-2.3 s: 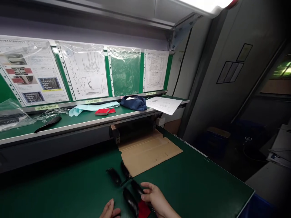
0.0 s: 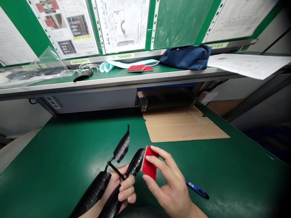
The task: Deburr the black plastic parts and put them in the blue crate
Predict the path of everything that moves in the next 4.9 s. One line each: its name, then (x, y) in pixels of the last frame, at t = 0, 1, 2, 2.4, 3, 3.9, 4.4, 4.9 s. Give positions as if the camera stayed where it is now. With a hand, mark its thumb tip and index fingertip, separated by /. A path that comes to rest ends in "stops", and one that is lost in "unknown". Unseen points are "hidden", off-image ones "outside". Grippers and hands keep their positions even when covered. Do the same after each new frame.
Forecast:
bunch of black plastic parts: (115, 179) (121, 178) (121, 179) (123, 179) (126, 177) (125, 174) (141, 167) (142, 165)
black plastic sprue runner: (116, 170) (119, 168) (120, 169) (122, 168) (123, 169) (121, 168) (134, 165) (127, 162)
red sanding pad: (150, 163) (141, 162) (155, 148) (149, 159) (151, 165) (151, 176) hidden hidden
left hand: (129, 163)/(125, 182) (130, 161)/(133, 173) (131, 163)/(138, 172) (133, 162)/(137, 172) (135, 164)/(140, 172) (134, 162)/(139, 164) (142, 169)/(139, 143) (144, 170)/(130, 168)
right hand: (149, 174)/(148, 157) (141, 175)/(135, 163) (159, 154)/(152, 148) (146, 161)/(146, 163) (150, 165)/(144, 157) (148, 171)/(145, 175) (143, 170)/(141, 158) (149, 161)/(147, 162)

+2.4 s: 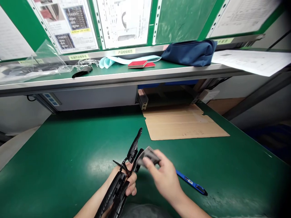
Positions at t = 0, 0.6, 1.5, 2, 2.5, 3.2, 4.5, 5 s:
bunch of black plastic parts: (124, 177) (126, 175) (125, 172) (141, 165) (142, 163) (126, 157) hidden hidden
black plastic sprue runner: (122, 167) (123, 167) (122, 166) (135, 163) (127, 160) (121, 157) hidden (36, 156)
red sanding pad: (149, 157) (152, 163) (151, 174) hidden hidden (152, 156) stops
left hand: (134, 160)/(138, 170) (136, 162)/(140, 170) (134, 160)/(140, 162) (143, 168)/(139, 141) (144, 168)/(130, 166) unknown
right hand: (146, 160)/(147, 162) (150, 163)/(145, 155) (149, 169)/(145, 173) (143, 168)/(141, 156) (149, 159)/(147, 160) (134, 166)/(133, 159) unknown

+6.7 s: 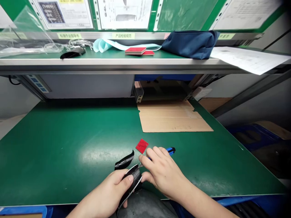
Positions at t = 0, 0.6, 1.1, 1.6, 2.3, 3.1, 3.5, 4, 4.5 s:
bunch of black plastic parts: (130, 183) (131, 181) (129, 172) (130, 172) (131, 172) (127, 171) (127, 174) (126, 174) (127, 177)
blue utility knife: (160, 155) (157, 155) (155, 160) (149, 162) (150, 161) (147, 161) (158, 157) (158, 157) (155, 162)
left hand: (134, 174)/(138, 187) (134, 173)/(141, 182) (129, 163)/(133, 158) (129, 166)/(133, 159) (129, 167)/(134, 168) (126, 164)/(132, 160) (126, 164)/(132, 159) (125, 162)/(133, 161) (127, 166)/(134, 164)
right hand: (138, 176)/(142, 162) (137, 174)/(145, 172) (139, 175)/(140, 163) (140, 162)/(138, 162) (141, 160)/(140, 162) (138, 171)/(140, 161) (136, 173)/(140, 161) (134, 170)/(142, 163) (135, 175)/(141, 176)

